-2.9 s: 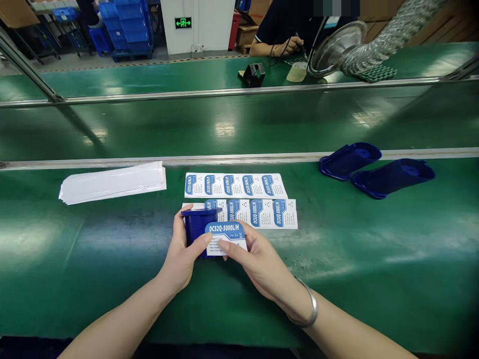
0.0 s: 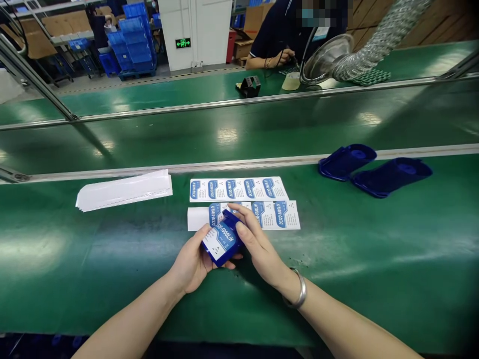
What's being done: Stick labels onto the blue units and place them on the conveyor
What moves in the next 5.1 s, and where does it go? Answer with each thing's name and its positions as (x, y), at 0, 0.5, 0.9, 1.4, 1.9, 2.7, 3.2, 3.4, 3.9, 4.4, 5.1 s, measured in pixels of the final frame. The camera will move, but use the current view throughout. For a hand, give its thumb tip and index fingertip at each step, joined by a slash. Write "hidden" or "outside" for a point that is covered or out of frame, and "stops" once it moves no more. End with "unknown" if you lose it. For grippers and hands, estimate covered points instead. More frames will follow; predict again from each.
blue plastic unit: (223, 239) (226, 236) (223, 246) (224, 247) (223, 241) (221, 238) (215, 251) (216, 248) (216, 244) (222, 240) (223, 234)
blue and white label: (219, 241) (223, 237) (218, 252) (219, 254) (218, 244) (216, 242) (207, 256) (210, 254) (207, 244) (216, 242) (219, 235)
left hand: (211, 223)/(229, 227) (237, 257)/(218, 223) (208, 225)/(218, 225) (218, 236)/(221, 228) (230, 253)/(222, 225) (233, 252)/(220, 224) (214, 230)/(219, 228) (212, 229)/(219, 226) (223, 241)/(219, 226) (236, 257)/(222, 224) (229, 255)/(217, 218)
right hand: (238, 222)/(229, 207) (241, 215)/(232, 207) (236, 253)/(227, 218) (235, 250)/(224, 222) (236, 242)/(227, 216) (233, 242)/(224, 215) (228, 276)/(216, 226) (230, 270)/(217, 223) (227, 259)/(222, 220) (234, 239)/(229, 214) (242, 219)/(229, 209)

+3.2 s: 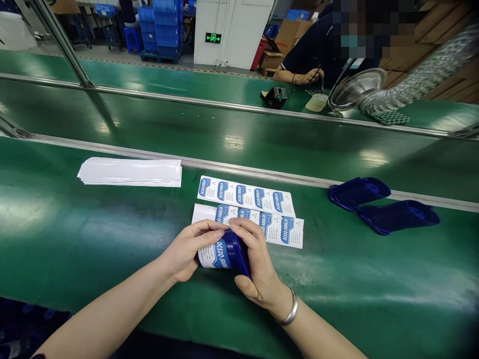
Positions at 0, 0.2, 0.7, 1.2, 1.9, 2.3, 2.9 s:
blue plastic unit: (225, 251) (225, 248) (225, 244) (229, 240) stops
blue and white label: (213, 254) (216, 252) (213, 242) (221, 242) (225, 235) (218, 235) (220, 238)
left hand: (226, 229)/(228, 228) (224, 228)/(229, 226) (233, 242)/(228, 226) (241, 261)/(231, 225) (234, 257)/(225, 218) (234, 248)/(220, 220) (239, 253)/(219, 215)
right hand: (238, 279)/(231, 226) (242, 274)/(233, 223) (237, 262)/(236, 221) (245, 243)/(241, 217) (254, 224)/(238, 211) (242, 230)/(234, 215) (247, 230)/(238, 214)

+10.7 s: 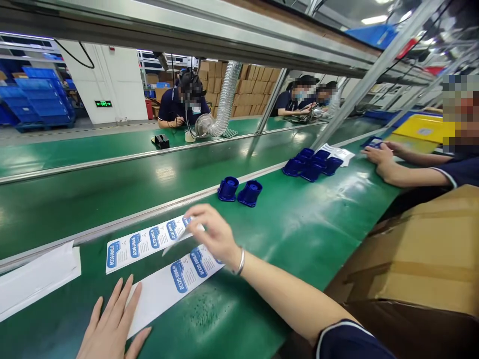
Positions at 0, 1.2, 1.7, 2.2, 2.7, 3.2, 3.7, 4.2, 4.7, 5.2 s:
blue plastic unit: (228, 188) (129, 286) (148, 302) (154, 296) (161, 291) (163, 292) (163, 293) (162, 294) stops
blue and white label: (178, 240) (149, 321) (155, 308) (164, 306) (165, 308) (163, 305) stops
left hand: (146, 325)/(143, 286) (102, 291)/(120, 278) (115, 312)/(129, 291) (125, 314)/(131, 288) (126, 316)/(117, 281) (126, 318)/(118, 282) (126, 318)/(119, 282) (127, 318)/(120, 283) (127, 317)/(120, 283) (141, 323)/(119, 281)
right hand: (192, 223)/(189, 224) (142, 336)/(145, 314) (145, 312)/(148, 284) (147, 318)/(159, 303) (145, 320)/(157, 307) (142, 319)/(156, 310) (142, 319)/(157, 310) (143, 318)/(158, 308) stops

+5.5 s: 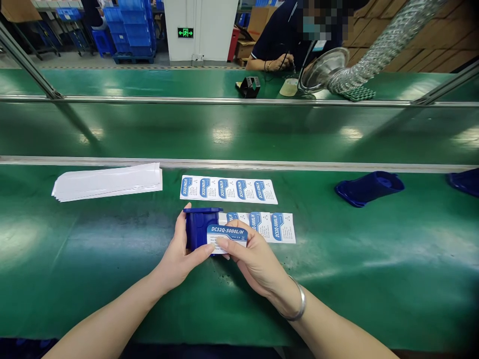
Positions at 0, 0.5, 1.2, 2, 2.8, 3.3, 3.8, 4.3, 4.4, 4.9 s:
blue plastic unit: (200, 228) (199, 228) (198, 229) (191, 222) (199, 230) (206, 242) (207, 236) (222, 250) (221, 248) (220, 244)
blue and white label: (227, 238) (227, 238) (225, 237) (218, 227) (220, 243) (216, 253) (206, 241) (217, 254) (216, 251) (217, 246)
left hand: (210, 241)/(188, 202) (210, 241)/(187, 203) (208, 237)/(190, 205) (201, 229)/(191, 208) (209, 244)/(204, 220) (205, 256)/(207, 231) (193, 224)/(218, 228) (208, 229)/(231, 240) (208, 230)/(227, 235) (225, 267)/(224, 225)
right hand: (219, 239)/(226, 238) (220, 238)/(225, 237) (219, 239)/(221, 234) (226, 229)/(225, 223) (237, 226)/(248, 248) (233, 232)/(238, 251) (246, 220)/(237, 208) (239, 226)/(222, 213) (237, 226)/(225, 212) (233, 220)/(230, 206)

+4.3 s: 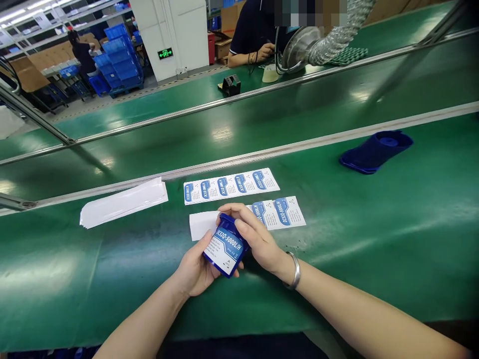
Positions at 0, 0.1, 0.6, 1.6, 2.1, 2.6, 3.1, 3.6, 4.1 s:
blue plastic unit: (226, 245) (226, 243) (225, 240) (219, 243) (214, 249) (218, 240) (210, 251) (217, 240) (218, 237)
blue and white label: (224, 249) (223, 247) (224, 243) (217, 246) (211, 255) (214, 243) (206, 258) (214, 243) (214, 239)
left hand: (210, 228)/(235, 235) (211, 230)/(231, 231) (233, 261)/(227, 222) (232, 255)/(221, 225) (209, 230)/(215, 230) (234, 257)/(219, 221) (212, 234)/(217, 230) (236, 255)/(220, 221) (232, 250)/(218, 222)
right hand: (235, 220)/(220, 212) (233, 220)/(223, 209) (231, 216)/(228, 203) (230, 236)/(216, 217) (222, 256)/(208, 227) (225, 236)/(214, 216) (219, 262)/(206, 232) (227, 236)/(216, 216) (229, 225)/(220, 211)

